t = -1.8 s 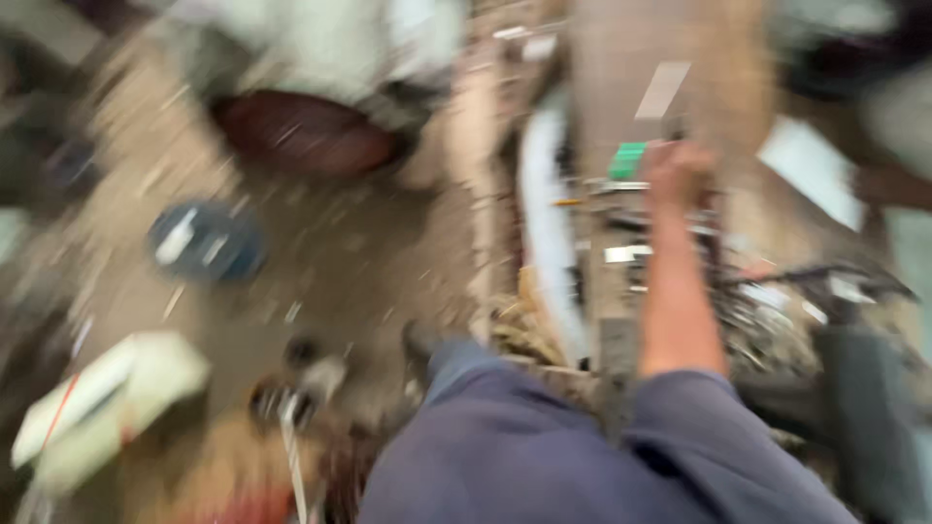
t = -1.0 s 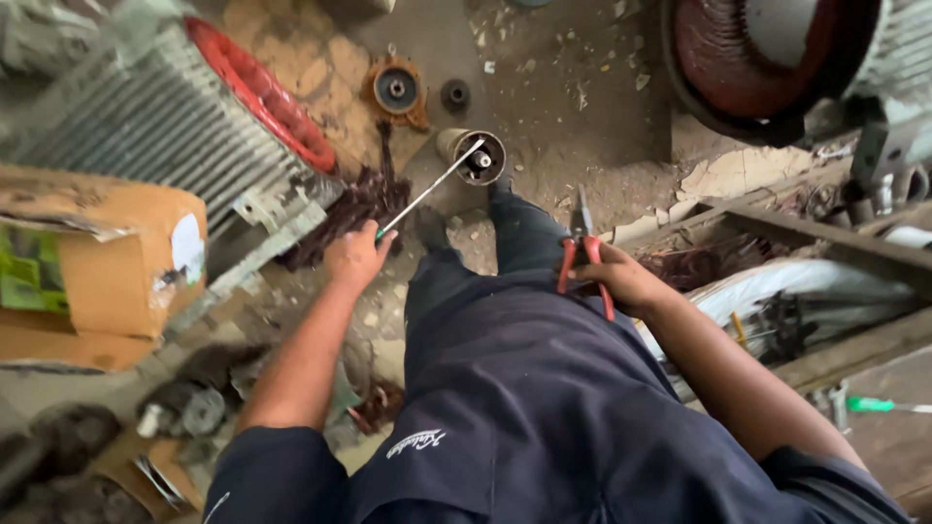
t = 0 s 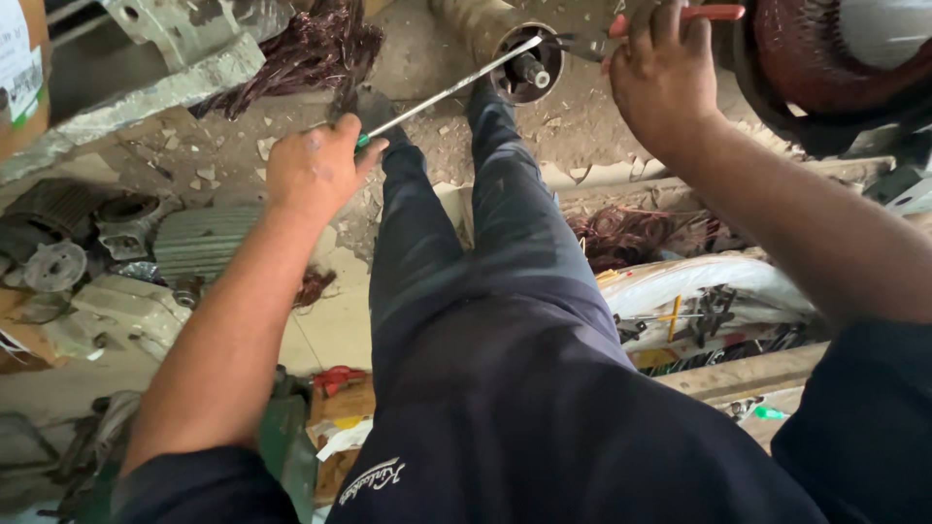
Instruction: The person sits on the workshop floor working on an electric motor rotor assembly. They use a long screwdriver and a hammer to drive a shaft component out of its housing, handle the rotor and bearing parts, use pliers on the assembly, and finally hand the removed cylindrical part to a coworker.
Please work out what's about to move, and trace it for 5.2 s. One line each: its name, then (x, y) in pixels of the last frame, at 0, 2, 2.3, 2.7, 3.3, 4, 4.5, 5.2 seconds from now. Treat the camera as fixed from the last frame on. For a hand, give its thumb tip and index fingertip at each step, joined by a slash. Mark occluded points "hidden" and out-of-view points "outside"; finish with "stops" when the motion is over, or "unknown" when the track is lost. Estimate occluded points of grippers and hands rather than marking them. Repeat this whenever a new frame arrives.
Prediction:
red-handled pliers: (633, 32) hidden (583, 73) (638, 41) (625, 44) (590, 45) (589, 34) (627, 59)
right hand: (615, 67)/(641, 50) (625, 67)/(624, 56) (614, 82)/(608, 63) (635, 71)/(653, 58) (628, 71)/(643, 48) (610, 63)/(610, 36) (627, 63)/(634, 48) (611, 81)/(630, 62)

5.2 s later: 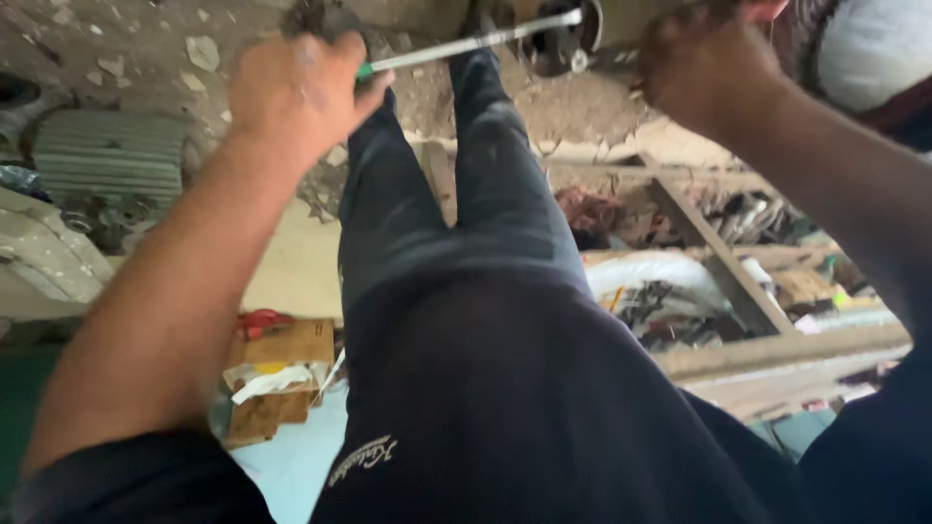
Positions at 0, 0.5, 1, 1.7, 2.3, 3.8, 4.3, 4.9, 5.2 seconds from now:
long green-handled flat screwdriver: (437, 52) (434, 45) (440, 47) (441, 51) (441, 47) (419, 34) (429, 49) (401, 52) (390, 51)
red-handled pliers: (663, 51) (665, 33) (669, 17) (648, 21) (640, 23) hidden (692, 41) (563, 179) (543, 183)
left hand: (388, 78)/(343, 66) (383, 69)/(337, 61) (393, 66)/(347, 56) (388, 74)/(338, 72) (378, 72)/(330, 57) (358, 59)/(312, 35) (371, 79)/(327, 67) (343, 82)/(297, 78) (334, 79)/(290, 77)
right hand: (641, 71)/(663, 54) (650, 60)/(674, 44) (662, 54)/(679, 26) (696, 53)/(680, 31) (681, 45)/(679, 30) unknown

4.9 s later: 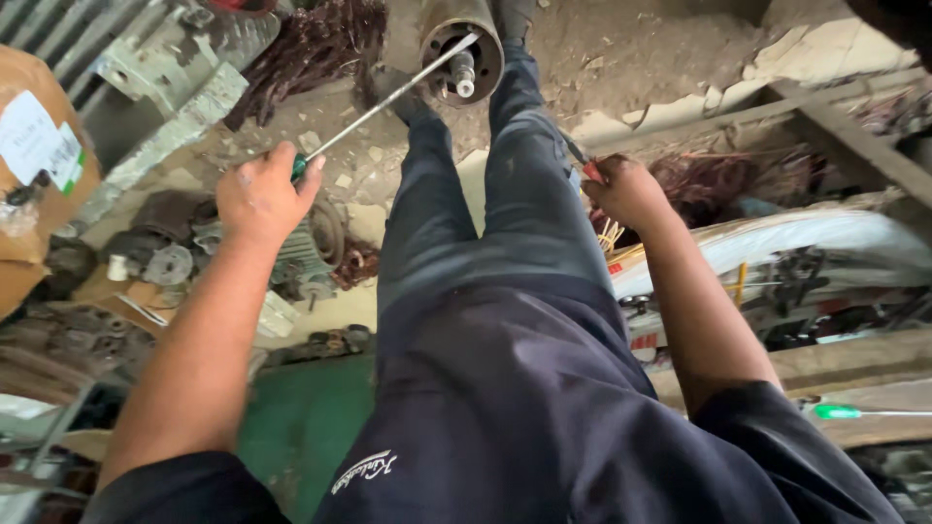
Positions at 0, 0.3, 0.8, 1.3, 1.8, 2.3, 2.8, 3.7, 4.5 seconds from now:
long green-handled flat screwdriver: (364, 116) (363, 118) (367, 119) (373, 117) (224, 189) (258, 183) (592, 66) outside outside
red-handled pliers: (590, 169) (578, 176) (567, 169) (579, 162) (581, 187) (730, 369) outside (859, 373) (871, 402)
left hand: (320, 160)/(287, 170) (315, 160)/(283, 170) (315, 162)/(287, 162) (324, 155)/(296, 141) (214, 232)/(213, 228) (263, 191)/(270, 197) (462, 119)/(466, 129) outside (894, 357)/(929, 357)
right hand: (586, 185)/(595, 173) (572, 186)/(581, 171) (558, 182)/(568, 171) (568, 177)/(580, 161) (567, 202)/(581, 184) (698, 405)/(705, 308) outside (866, 360)/(855, 379) (676, 243)/(660, 250)

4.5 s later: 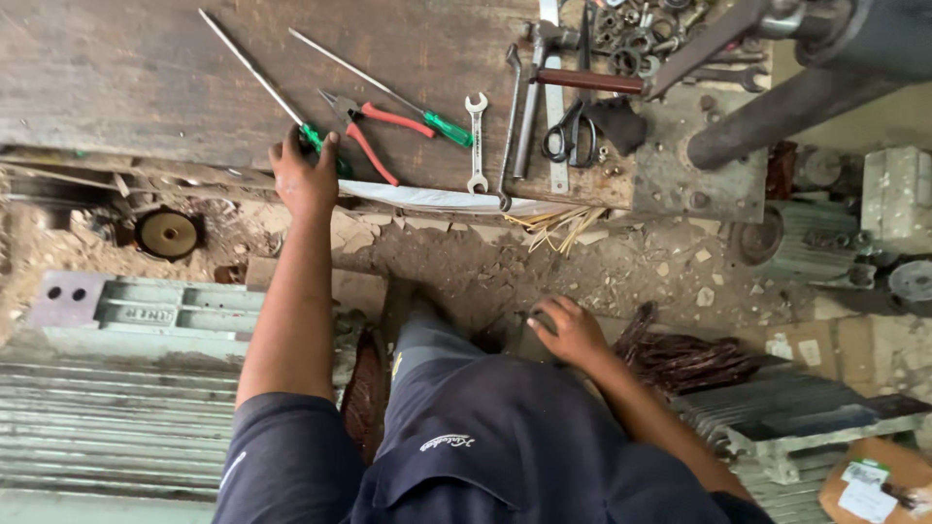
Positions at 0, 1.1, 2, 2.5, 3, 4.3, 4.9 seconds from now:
long green-handled flat screwdriver: (274, 93) (295, 100) stops
steel hammer with dark handle: hidden outside outside outside outside (140, 70) (400, 84)
left hand: (335, 134)/(297, 119) (366, 182)/(337, 127) (353, 183)/(303, 135) (42, 189)/(6, 196) outside outside outside
right hand: (533, 322)/(539, 306) (499, 188)/(506, 168) (487, 207)/(493, 160) (431, 199)/(421, 166) (356, 149)/(340, 127) (212, 75)/(215, 63) (433, 121)/(434, 92)

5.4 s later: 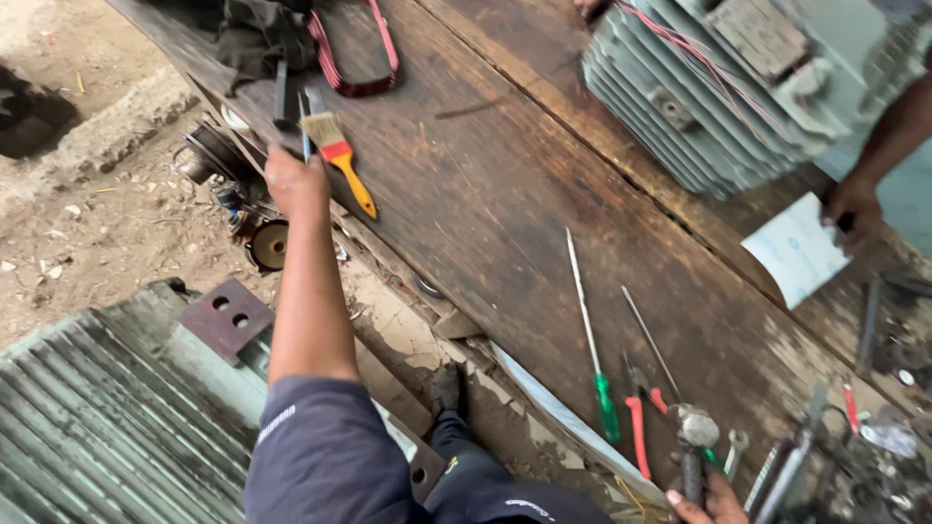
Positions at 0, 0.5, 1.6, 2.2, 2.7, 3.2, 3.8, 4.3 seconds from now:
steel hammer with dark handle: (693, 469) (710, 504) outside outside outside outside outside outside
blue steel chisel: (306, 131) (292, 128) outside outside outside outside outside outside
left hand: (319, 152)/(287, 153) (287, 118)/(269, 139) outside outside outside outside outside outside
right hand: (663, 489)/(672, 447) (661, 505)/(670, 474) outside outside outside outside outside outside

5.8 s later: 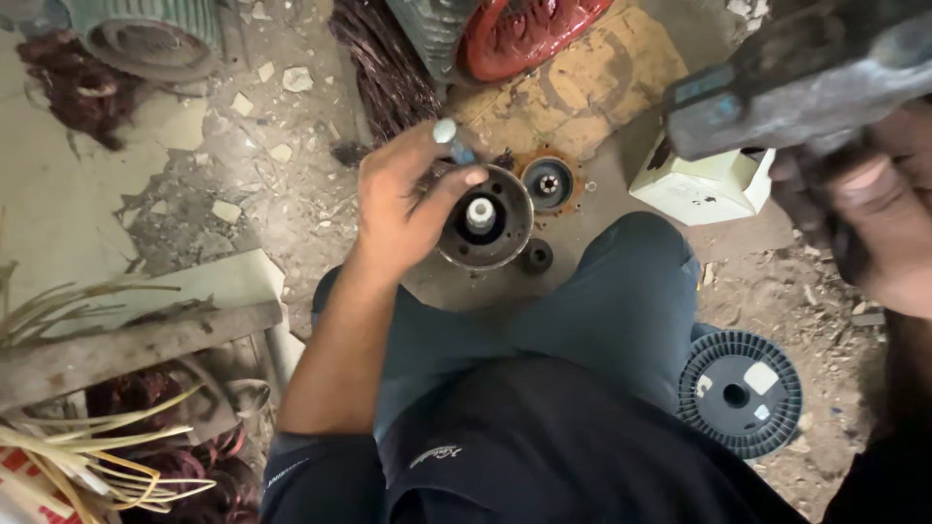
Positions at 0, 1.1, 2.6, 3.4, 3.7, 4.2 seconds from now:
steel hammer with dark handle: (815, 131) (559, 70) (659, 192) (718, 173) (717, 110) (610, 107)
blue steel chisel: (460, 153) (480, 158) (374, 231) (463, 211) (484, 197) (474, 192)
left hand: (478, 172)/(473, 153) (496, 175)/(482, 155) (424, 227)/(389, 208) (479, 224)/(456, 194) (494, 224)/(476, 195) (491, 221)/(472, 193)
right hand: (852, 171)/(790, 168) (612, 135)/(622, 60) (672, 211)/(639, 222) (742, 207)/(706, 208) (770, 171)/(737, 178) (654, 169)/(660, 145)

